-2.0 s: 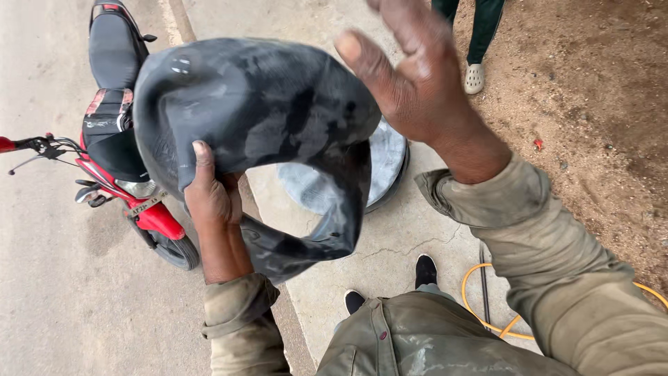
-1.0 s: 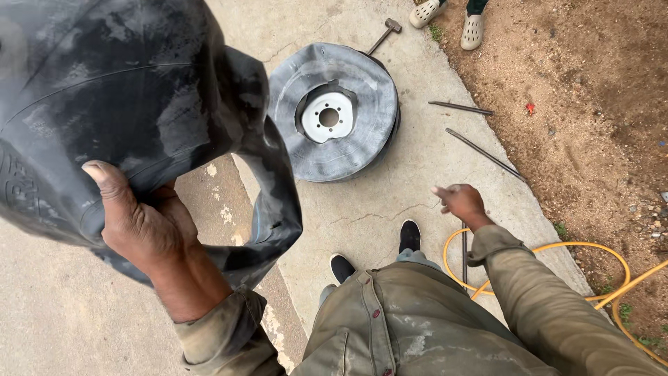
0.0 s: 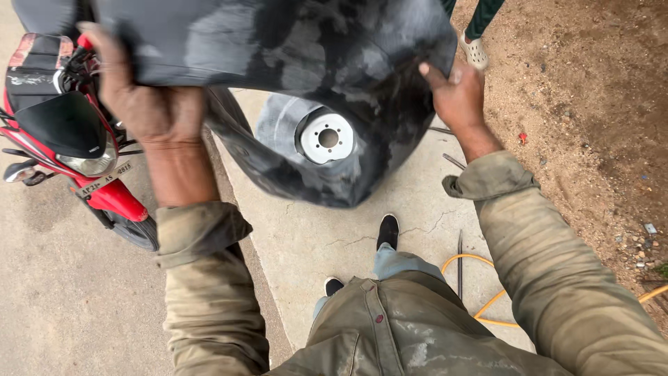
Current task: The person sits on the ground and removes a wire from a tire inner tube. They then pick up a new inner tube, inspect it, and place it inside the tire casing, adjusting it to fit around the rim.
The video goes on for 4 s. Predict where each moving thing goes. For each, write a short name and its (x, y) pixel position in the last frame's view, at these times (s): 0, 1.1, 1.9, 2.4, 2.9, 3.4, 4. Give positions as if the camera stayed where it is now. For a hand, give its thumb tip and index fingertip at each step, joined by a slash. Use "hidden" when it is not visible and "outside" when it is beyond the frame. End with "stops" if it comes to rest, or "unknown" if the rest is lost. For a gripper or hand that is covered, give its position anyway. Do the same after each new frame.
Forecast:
black inner tube with blue stripe: (303, 68) (305, 108) (318, 155) (335, 152) (329, 146) (327, 119) (326, 119)
pale grey ring-shaped rubber casing: (292, 125) (292, 125) (292, 125) (292, 125) (292, 125) (292, 125) (318, 161)
left hand: (85, 40)/(115, 10) (278, 202)/(275, 208) (292, 166)/(268, 171) (285, 162)/(277, 167) (278, 153)/(274, 158) (296, 137)/(296, 137) (320, 161)/(321, 154)
right hand: (423, 67)/(429, 59) (368, 162)/(373, 163) (362, 136)/(370, 138) (383, 122)/(387, 126) (329, 181)/(325, 167) (334, 123)/(332, 124) (326, 112)/(324, 113)

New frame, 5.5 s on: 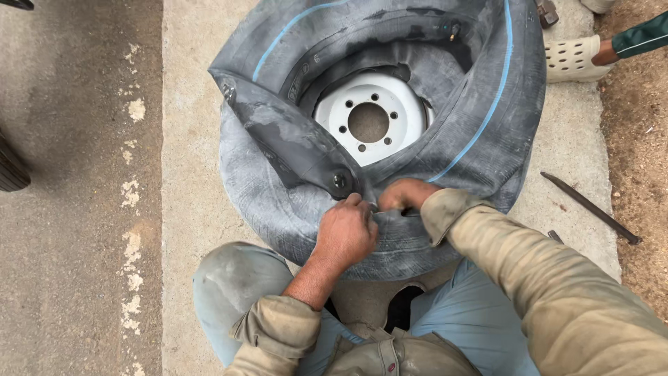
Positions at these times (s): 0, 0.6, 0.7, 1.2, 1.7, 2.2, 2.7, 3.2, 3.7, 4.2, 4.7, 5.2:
black inner tube with blue stripe: (407, 136) (393, 67) (395, 75) (432, 96) (448, 109) (415, 112) (415, 111) (439, 111) (439, 86) (391, 76) (388, 89) (379, 82)
pale grey ring-shaped rubber casing: (334, 209) (328, 202) (331, 207) (346, 210) (339, 194) (324, 206) (325, 215) (335, 191) (322, 164) (347, 165) (340, 172) (365, 174)
left hand: (371, 222)/(367, 217) (347, 204)/(334, 211) (326, 192)/(314, 198) (302, 157)/(295, 148) (338, 124)/(330, 129) (288, 135)/(272, 157) (289, 157)/(287, 170) (311, 126)/(319, 139) (504, 192)/(454, 162) (368, 111)/(366, 125) (369, 116)/(372, 125) (391, 162)/(379, 162)
right hand: (392, 211)/(387, 209) (310, 140)/(309, 113) (358, 157)/(351, 134) (418, 190)/(410, 164) (397, 203)/(385, 191) (321, 167)/(314, 154) (355, 187)/(352, 166) (335, 171)/(330, 167) (555, 93)/(535, 103) (426, 144)/(454, 136) (423, 149)/(437, 144) (541, 70)/(535, 77)

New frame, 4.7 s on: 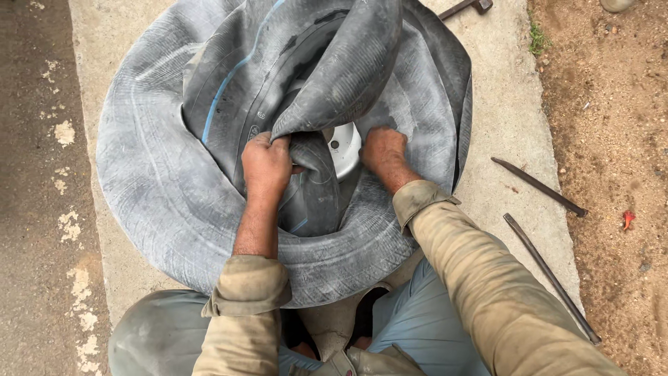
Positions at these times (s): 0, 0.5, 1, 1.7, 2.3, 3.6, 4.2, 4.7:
black inner tube with blue stripe: (297, 99) (292, 92) (327, 73) (327, 119) (335, 117) (307, 102) (371, 114) (362, 129)
pale grey ring-shaped rubber casing: (277, 188) (268, 204) (266, 215) (296, 163) (322, 161) (313, 156) (303, 143) (323, 151)
left hand: (283, 131)/(290, 139) (320, 173)/(311, 173) (389, 180)/(385, 177) (263, 159)/(250, 141) (255, 127)/(241, 118) (196, 123)/(187, 129) (203, 117)/(199, 127) (327, 126)/(306, 130)
right hand: (362, 148)/(375, 140) (443, 60)/(438, 68) (435, 80)/(444, 75) (408, 158)/(401, 155) (394, 122)/(400, 97) (329, 7)/outside (226, 119)/(219, 129) (397, 78)/(405, 73)

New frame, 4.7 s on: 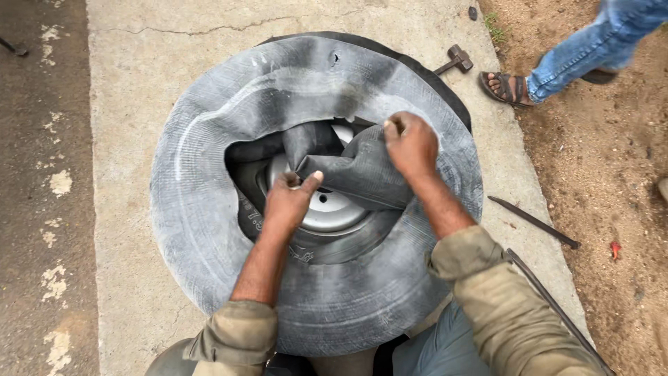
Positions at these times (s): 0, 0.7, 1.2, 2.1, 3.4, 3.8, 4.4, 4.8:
black inner tube with blue stripe: (350, 172) (387, 124) (365, 122) (348, 108) (320, 128) (321, 128) (365, 111) hidden
pale grey ring-shaped rubber casing: (318, 193) (343, 174) (318, 180) (312, 180) (342, 183) (340, 188) (368, 157) (379, 159)
dark grey rubber liner strip: (438, 89) (438, 89) (438, 89) (438, 89) (438, 89) (438, 89) (438, 89) (272, 247)
left hand: (319, 170)/(297, 174) (446, 97)/(433, 82) (314, 122)/(312, 130) (403, 104)/(407, 113) (225, 240)/(190, 260) (220, 252)/(204, 259) (405, 200)/(377, 187) (264, 186)/(240, 163)
right hand: (379, 128)/(385, 123) (503, 118)/(497, 113) (367, 209)/(374, 198) (392, 203)/(394, 198) (333, 304)/(328, 251) (333, 324)/(327, 263) (365, 281)/(361, 267) (388, 236)/(385, 218)

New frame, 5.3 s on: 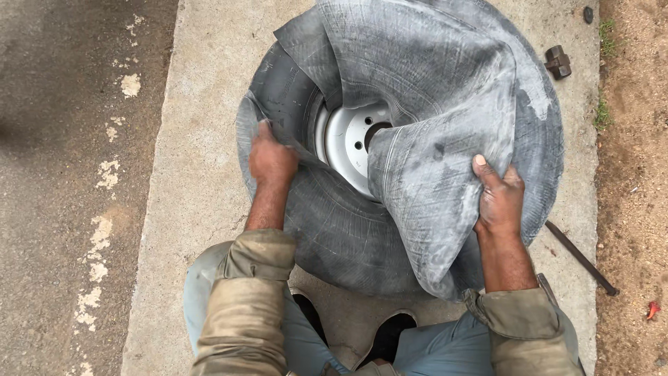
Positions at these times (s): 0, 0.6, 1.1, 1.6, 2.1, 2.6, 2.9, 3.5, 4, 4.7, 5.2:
black inner tube with blue stripe: hidden hidden (419, 61) hidden hidden hidden (388, 93) (486, 117) stops
pale grey ring-shaped rubber casing: (454, 141) (442, 129) (410, 129) (417, 124) (421, 125) (390, 116) (335, 154) (374, 153) (383, 157) (403, 177) (428, 184)
dark grey rubber liner strip: (318, 214) (309, 197) (294, 186) (309, 193) (346, 167) (390, 191) (354, 120) (352, 135) (348, 134) (388, 187) (362, 182)
left hand: (288, 144)/(262, 121) (280, 126)/(262, 128) (254, 143)/(245, 151) (266, 171)/(232, 186) (340, 173)/(310, 137) (381, 149)/(381, 143) (242, 168)/(270, 166) (388, 188)/(400, 179) (386, 190)/(390, 183) (342, 135)/(342, 131) (377, 248)/(370, 236)
right hand: (478, 159)/(482, 145) (433, 172)/(438, 165) (350, 185)/(355, 158) (436, 131)/(441, 117) (450, 119)/(453, 106) outside (262, 157)/(268, 121) (485, 215)/(496, 201) (395, 208)/(407, 199) (436, 226)/(457, 205) (370, 164)/(394, 158)

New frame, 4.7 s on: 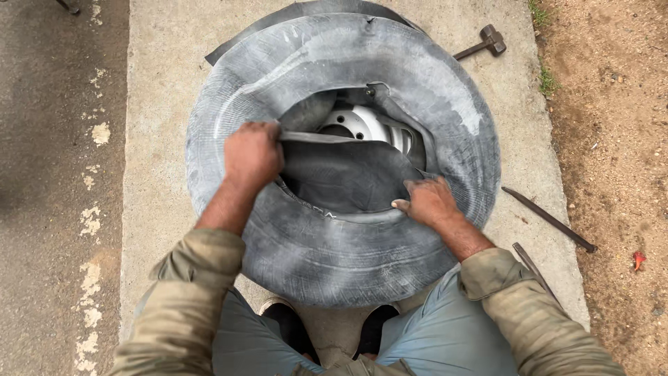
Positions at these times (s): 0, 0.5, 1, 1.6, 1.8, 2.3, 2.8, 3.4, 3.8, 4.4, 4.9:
pale grey ring-shaped rubber casing: (344, 162) (357, 161) (367, 150) (365, 124) (365, 124) (365, 124) (383, 141) (358, 179) (357, 151) (362, 153) (362, 165)
dark grey rubber liner strip: (344, 175) (326, 177) (328, 147) (252, 158) (286, 169) (336, 163) (343, 223) (333, 228) (340, 217) (348, 229) (356, 239)
left hand: (274, 137)/(275, 133) (336, 233)/(327, 224) (252, 103)/(248, 102) (397, 190)/(383, 134) (415, 170)/(412, 148) (358, 151)/(343, 158) (413, 277)/(388, 269) (431, 184)/(411, 185) (402, 190)/(381, 206) (449, 239)/(421, 235) (444, 224)/(431, 207)
right hand: (392, 199)/(408, 175) (319, 158)/(344, 146) (298, 100)/(306, 117) (235, 252)/(228, 208) (332, 269)/(326, 251) (434, 186)/(434, 176) (411, 185)/(439, 188) (443, 165)/(460, 150) (456, 146)/(473, 140) (436, 170)/(453, 162) (458, 152)/(463, 154)

